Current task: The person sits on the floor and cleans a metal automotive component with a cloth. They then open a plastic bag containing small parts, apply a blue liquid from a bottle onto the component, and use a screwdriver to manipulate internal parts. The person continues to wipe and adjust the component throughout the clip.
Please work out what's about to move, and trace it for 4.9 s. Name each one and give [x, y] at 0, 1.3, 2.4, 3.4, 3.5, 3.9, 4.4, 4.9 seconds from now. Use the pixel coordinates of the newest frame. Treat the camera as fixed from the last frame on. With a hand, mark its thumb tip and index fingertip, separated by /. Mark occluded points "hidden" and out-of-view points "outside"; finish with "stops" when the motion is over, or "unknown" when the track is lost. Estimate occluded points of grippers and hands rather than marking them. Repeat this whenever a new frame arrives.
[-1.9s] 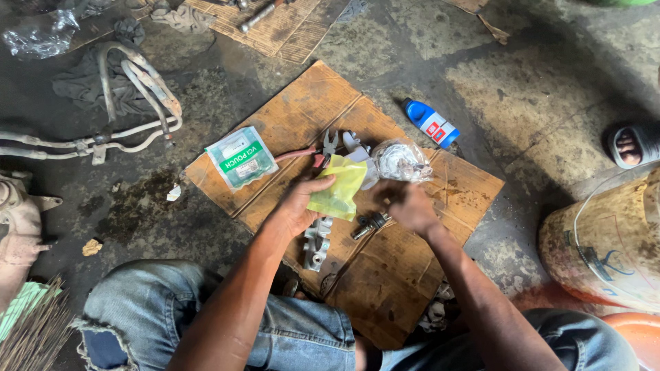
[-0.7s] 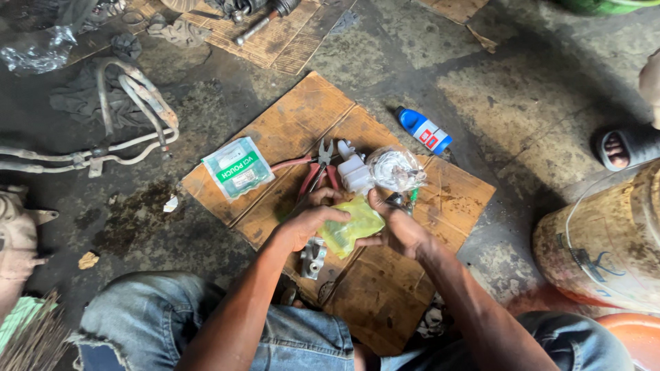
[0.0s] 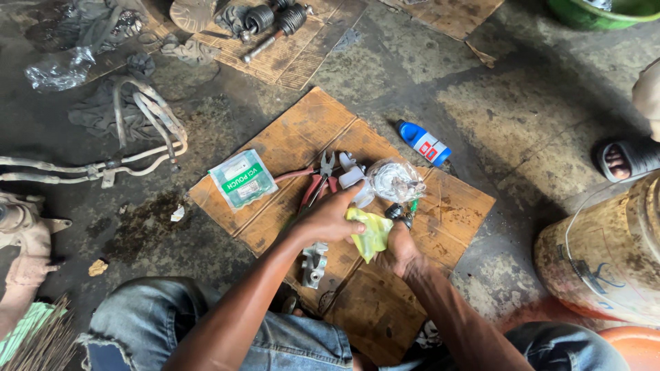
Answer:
yellow plastic bag: [370, 233] [359, 232] [359, 274] [367, 266] [359, 256] stops
blue plastic bottle: [424, 144] [424, 144] [424, 144] [424, 144] [424, 144] [424, 144] [424, 144] [431, 130]
metal pistons with springs: hidden hidden hidden [367, 250] [365, 250] [365, 248] [353, 250] [353, 250]
left hand: [365, 229]/[362, 178] [357, 240]/[346, 205] [340, 259]/[347, 240] [339, 259]/[343, 255] [338, 256]/[340, 244] [342, 255]/[343, 259] [353, 234]/[350, 234] [336, 205]/[338, 198]
right hand: [389, 213]/[359, 216] [399, 201]/[395, 210] [367, 229]/[362, 228] [380, 259]/[353, 240] [382, 261]/[354, 238] [380, 261]/[353, 232] [384, 229]/[369, 220] [429, 144]/[443, 127]

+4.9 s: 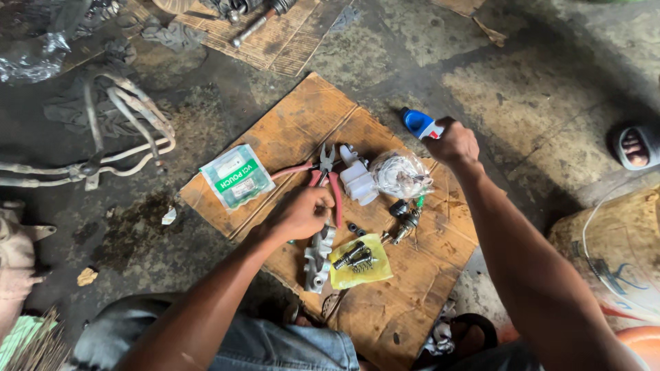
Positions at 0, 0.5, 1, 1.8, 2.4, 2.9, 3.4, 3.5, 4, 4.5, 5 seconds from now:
blue plastic bottle: [426, 128] [417, 127] [309, 205] [315, 216] [322, 237] [311, 235] [298, 245] [291, 244] [238, 193] [270, 206] [309, 234]
small green screwdriver: [420, 203] [420, 203] [420, 203] [432, 174] [358, 190] [347, 203] [347, 208] [364, 190] [300, 218] [325, 200] [364, 191]
black bottle cap: [404, 111] [399, 103] [321, 159] [329, 200] [334, 226] hidden hidden hidden hidden hidden [261, 216]
white inner bottle plug: hidden hidden hidden hidden hidden hidden [330, 215] [321, 217] [229, 161] [272, 192] [320, 226]
left hand: [327, 212]/[329, 204] [326, 194]/[325, 192] [334, 217]/[326, 196] [321, 235]/[327, 201] [317, 246]/[318, 214] [307, 258]/[316, 237] [295, 266]/[323, 238] [291, 266]/[315, 235] [269, 203]/[250, 170] [286, 230]/[278, 192] [311, 246]/[316, 228]
right hand: [425, 142]/[439, 123] [416, 151]/[436, 146] [409, 184]/[399, 171] [427, 178]/[429, 179] [334, 211]/[344, 188] [335, 220]/[336, 208] [363, 221]/[322, 205] [373, 207]/[346, 184] [289, 239]/[294, 223] [316, 203]/[308, 208] [344, 204]/[350, 195]

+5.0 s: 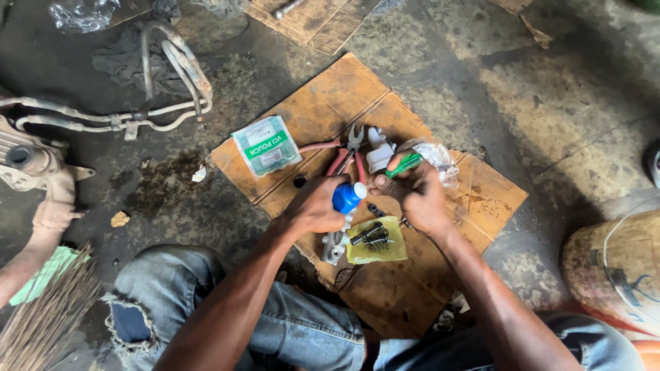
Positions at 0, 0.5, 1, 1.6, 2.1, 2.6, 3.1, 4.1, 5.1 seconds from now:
small green screwdriver: [403, 166] [397, 173] [411, 167] [430, 169] [386, 181] [377, 187] [382, 184] [370, 183] [369, 186]
white inner bottle plug: [360, 191] [363, 191] [360, 194] [449, 124] stops
left hand: [343, 215]/[349, 198] [342, 216]/[350, 201] [334, 219]/[347, 200] [344, 220]/[348, 202] [343, 212]/[343, 211] [348, 216]/[352, 210] [343, 218]/[346, 216] [353, 217]/[350, 207] [351, 216]/[352, 208]
right hand: [381, 178]/[388, 169] [368, 204]/[385, 181] [379, 192]/[385, 182] [445, 154]/[420, 165] [365, 185]/[363, 186] [375, 200]/[361, 200] [364, 187]/[362, 198] [370, 217]/[368, 198] [357, 205]/[365, 211]

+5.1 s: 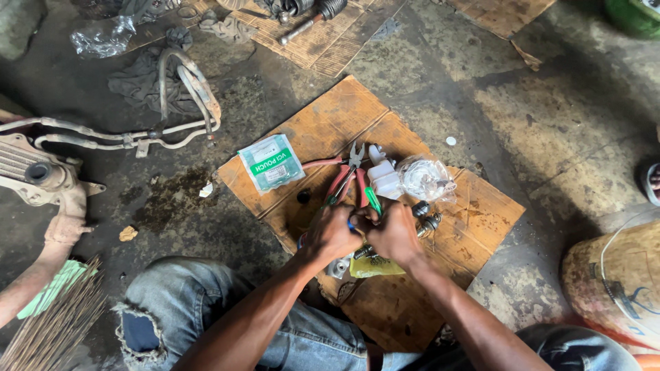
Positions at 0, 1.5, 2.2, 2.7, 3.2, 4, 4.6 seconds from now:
blue plastic bottle: [351, 224] [346, 224] [308, 207] [283, 198] [300, 198] [314, 199] [315, 196]
small green screwdriver: [373, 201] [394, 202] [442, 173] [318, 186] [360, 200] [381, 204] [374, 205]
black bottle cap: [303, 197] [303, 197] [304, 197] [304, 198] [348, 213] [371, 215] [368, 215]
left hand: [355, 230]/[356, 223] [348, 234]/[354, 230] [322, 205]/[328, 201] [291, 185]/[296, 183] [303, 205]/[295, 187] [345, 219]/[353, 176] [340, 216]/[355, 183]
right hand: [361, 219]/[369, 225] [368, 215]/[382, 221] [432, 173]/[429, 191] [308, 206]/[318, 192] [348, 226]/[356, 192] [369, 229]/[370, 210] [363, 228]/[364, 208]

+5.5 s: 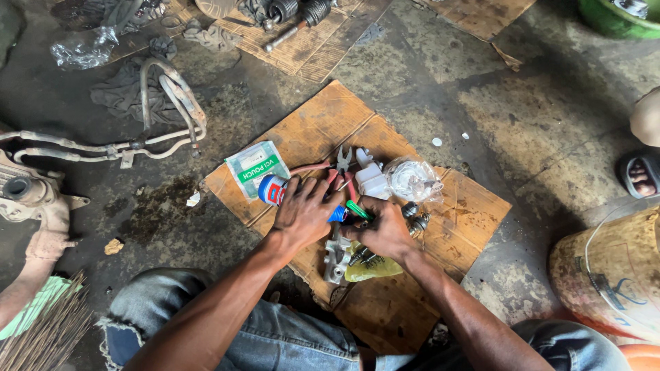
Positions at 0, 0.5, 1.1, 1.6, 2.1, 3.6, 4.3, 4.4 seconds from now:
blue plastic bottle: [296, 199] [298, 203] [285, 190] [198, 196] [179, 209] [193, 219] stops
silver metal cylinder body: [337, 256] [337, 256] [337, 256] [337, 256] [337, 256] [337, 256] [341, 244] [341, 242]
small green screwdriver: [357, 209] [359, 210] [380, 202] [379, 211] [370, 211] [392, 220] hidden hidden
large green screwdriver: [304, 215] [304, 215] [304, 215] [304, 215] [304, 215] [314, 209] [303, 281] [303, 281]
black bottle cap: [350, 220] [351, 219] [369, 208] [369, 214] [361, 213] [300, 198] stops
left hand: [319, 217]/[339, 191] [323, 225]/[337, 190] [300, 191]/[296, 178] [211, 196]/[206, 195] [187, 193]/[179, 198] [315, 229]/[304, 221] [346, 240]/[326, 238] [358, 239]/[339, 236]
right hand: [344, 233]/[348, 215] [345, 233]/[349, 214] [365, 219]/[368, 206] [366, 223]/[370, 212] [356, 223]/[357, 213] [382, 227]/[382, 217] [383, 216]/[393, 219] [371, 224]/[381, 221]

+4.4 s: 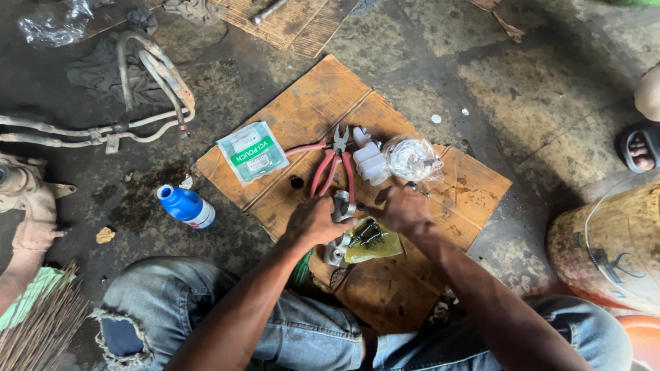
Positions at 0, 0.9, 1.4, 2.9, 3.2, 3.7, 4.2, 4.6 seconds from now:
silver metal cylinder body: [339, 228] [339, 231] [264, 181] [252, 173] stops
left hand: [356, 223]/[337, 221] [349, 227]/[335, 221] [257, 159]/[269, 165] [251, 154]/[259, 167] [250, 155]/[258, 166] [256, 159]/[262, 169] [254, 158]/[261, 165] [256, 159]/[260, 163]
right hand: [369, 208]/[378, 205] [368, 209]/[371, 205] [312, 194]/[318, 183] [303, 184]/[305, 181] [303, 186]/[306, 189] [298, 183]/[298, 180] [304, 185]/[308, 180] [302, 180]/[305, 172]

